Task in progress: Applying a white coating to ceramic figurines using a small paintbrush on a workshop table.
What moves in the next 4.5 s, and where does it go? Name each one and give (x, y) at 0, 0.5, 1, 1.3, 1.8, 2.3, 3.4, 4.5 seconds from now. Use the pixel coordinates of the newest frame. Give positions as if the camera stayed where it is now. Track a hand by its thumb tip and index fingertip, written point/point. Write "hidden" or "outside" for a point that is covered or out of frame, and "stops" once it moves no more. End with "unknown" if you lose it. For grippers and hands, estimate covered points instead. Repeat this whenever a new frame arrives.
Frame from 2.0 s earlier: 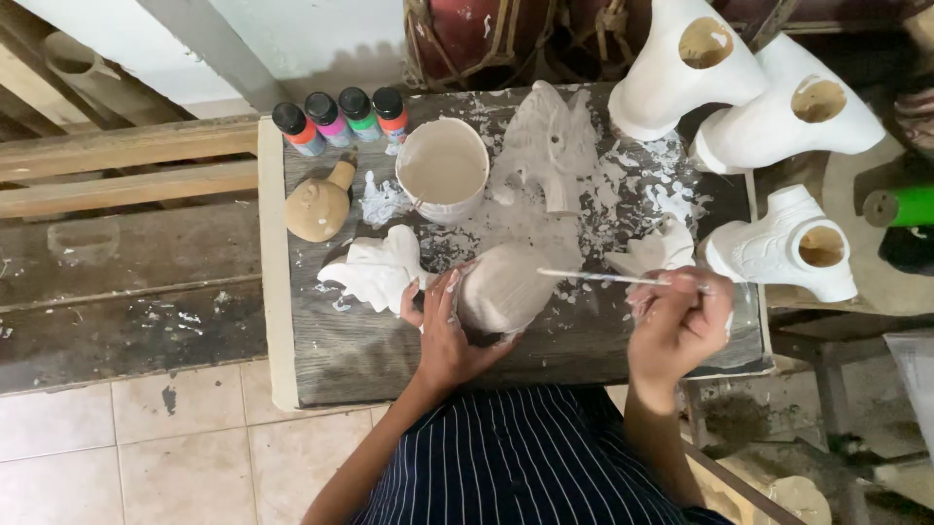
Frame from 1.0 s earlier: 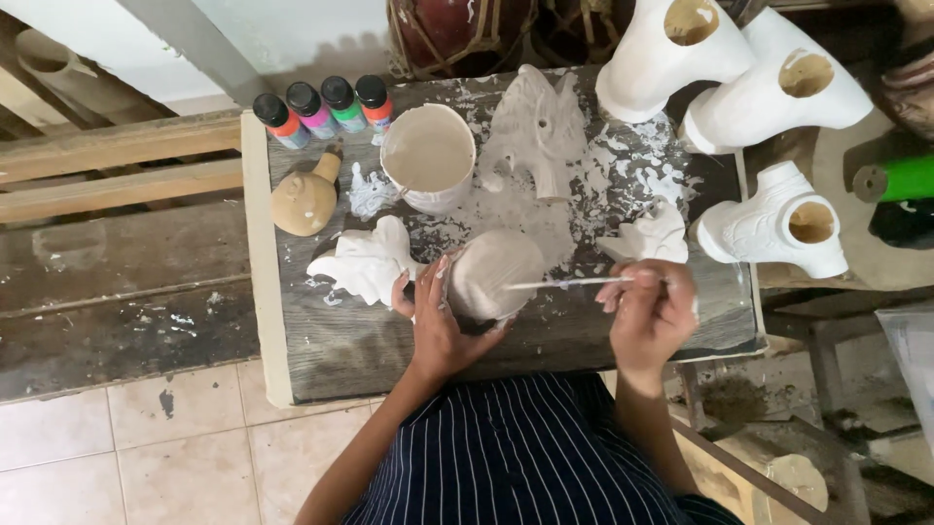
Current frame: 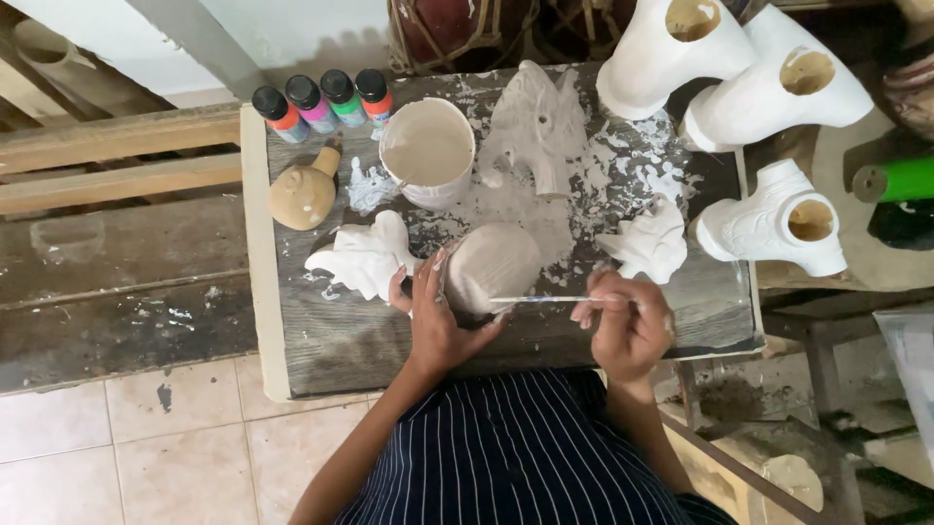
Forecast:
small thin paintbrush: (563, 299) (580, 293) (578, 297) (587, 277) (557, 281) (588, 246) (461, 122) (565, 263)
right hand: (615, 294)/(592, 296) (636, 300)/(614, 296) (636, 300)/(612, 298) (652, 274)/(628, 273) (604, 268)/(587, 272) (659, 232)/(636, 239) (468, 111)/(461, 109) (641, 242)/(613, 259)

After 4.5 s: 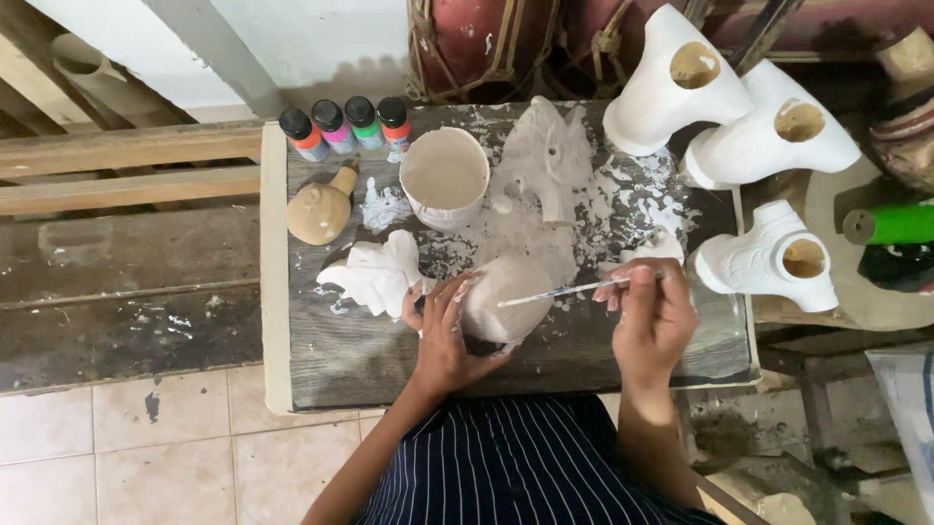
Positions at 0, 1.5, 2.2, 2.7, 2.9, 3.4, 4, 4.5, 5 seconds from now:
small thin paintbrush: (574, 289) (576, 299) (576, 302) (573, 300) (570, 301) (566, 280) (564, 291) (601, 266) (600, 275)
right hand: (647, 271)/(619, 286) (637, 286)/(612, 295) (644, 288)/(618, 297) (632, 287)/(610, 296) (623, 288)/(602, 294) (615, 271)/(596, 277) (609, 276)/(590, 287) (666, 258)/(642, 265) (671, 268)/(644, 279)

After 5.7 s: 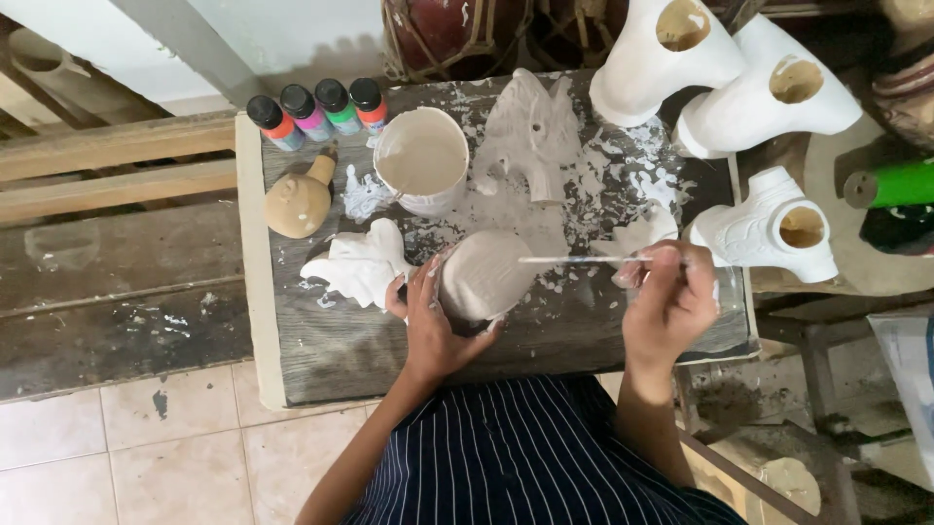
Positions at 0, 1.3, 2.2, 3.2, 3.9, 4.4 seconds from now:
small thin paintbrush: (595, 260) (424, 135) (567, 294) (584, 289) (543, 316) (566, 298)
right hand: (669, 251)/(641, 259) (402, 144)/(408, 146) (646, 293)/(620, 304) (658, 296)/(633, 299) (588, 317)/(569, 319) (634, 307)/(612, 309)

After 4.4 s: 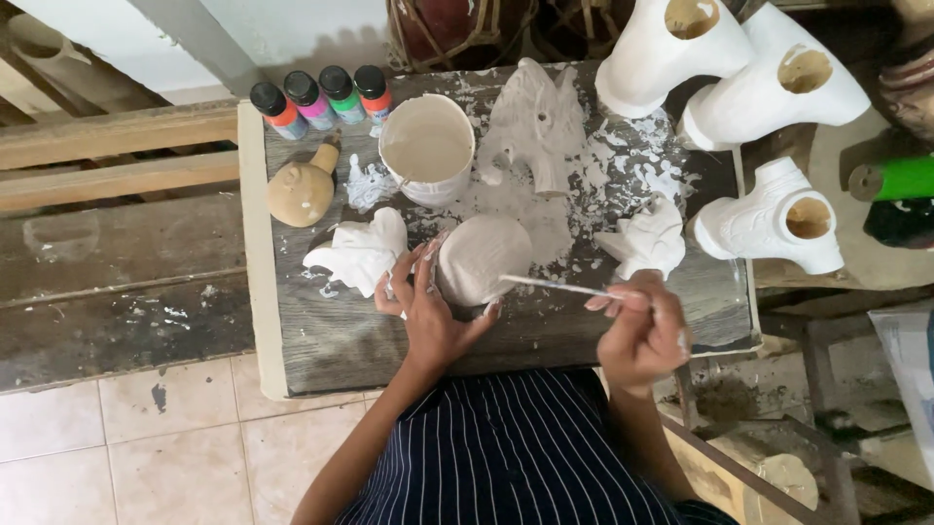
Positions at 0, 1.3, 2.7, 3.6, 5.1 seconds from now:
small thin paintbrush: (569, 287) (586, 272) (603, 246) (563, 291) (447, 133)
rounded white-coated figurine head: (483, 261) (484, 260) (484, 261) (485, 259) (502, 283)
left hand: (499, 301)/(432, 246) (505, 302)/(436, 245) (502, 303)/(435, 250) (498, 299)/(434, 247) (512, 331)/(473, 278)
right hand: (638, 296)/(615, 299) (668, 276)/(638, 283) (671, 244)/(640, 253) (627, 281)/(603, 292) (435, 125)/(435, 120)

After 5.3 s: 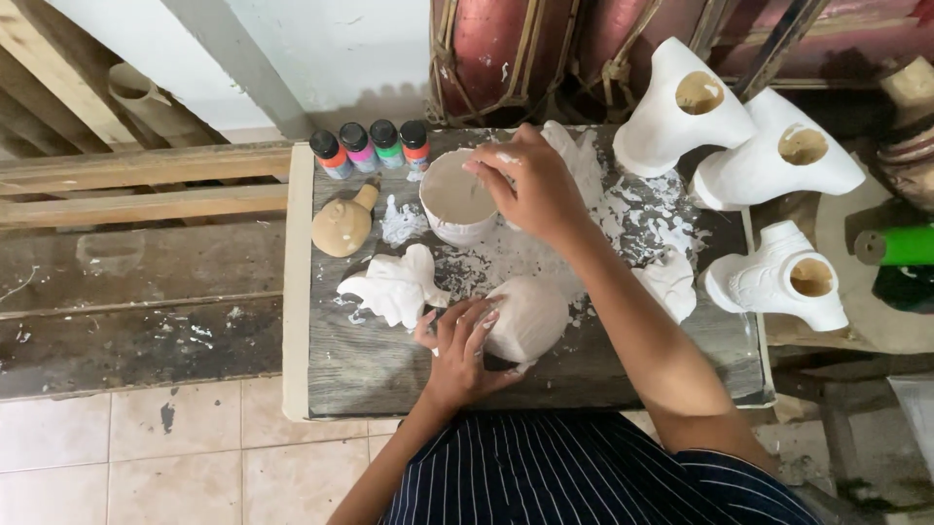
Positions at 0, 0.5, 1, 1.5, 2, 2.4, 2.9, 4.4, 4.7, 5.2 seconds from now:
small thin paintbrush: (482, 178) (580, 190) (589, 308) (608, 294) (601, 307) (588, 315) (618, 297) (628, 294) (625, 292) (635, 289)
right hand: (474, 169)/(470, 164) (664, 160)/(634, 171) (658, 291)/(631, 307) (680, 288)/(654, 298) (672, 297)/(647, 304) (656, 302)/(633, 313) (690, 288)/(664, 301) (709, 289)/(679, 300) (700, 281)/(678, 293) (713, 290)/(686, 302)

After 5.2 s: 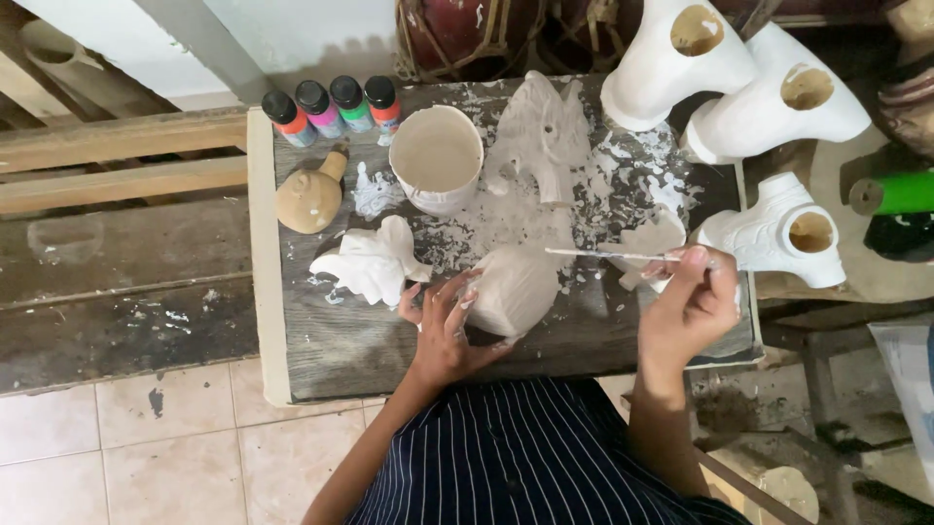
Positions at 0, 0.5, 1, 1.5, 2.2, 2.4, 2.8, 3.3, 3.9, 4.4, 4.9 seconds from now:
small thin paintbrush: (622, 255) (598, 279) (569, 297) (581, 263) (557, 278) (589, 246) (592, 243) (560, 275) (582, 255) (582, 263) (556, 303)
right hand: (704, 253)/(676, 266) (680, 272)/(653, 284) (635, 280)/(611, 301) (653, 246)/(631, 254) (614, 258)/(596, 267) (658, 230)/(634, 239) (661, 224)/(638, 234) (622, 255)/(601, 269) (648, 237)/(627, 245) (657, 242)/(632, 257) (606, 285)/(589, 302)

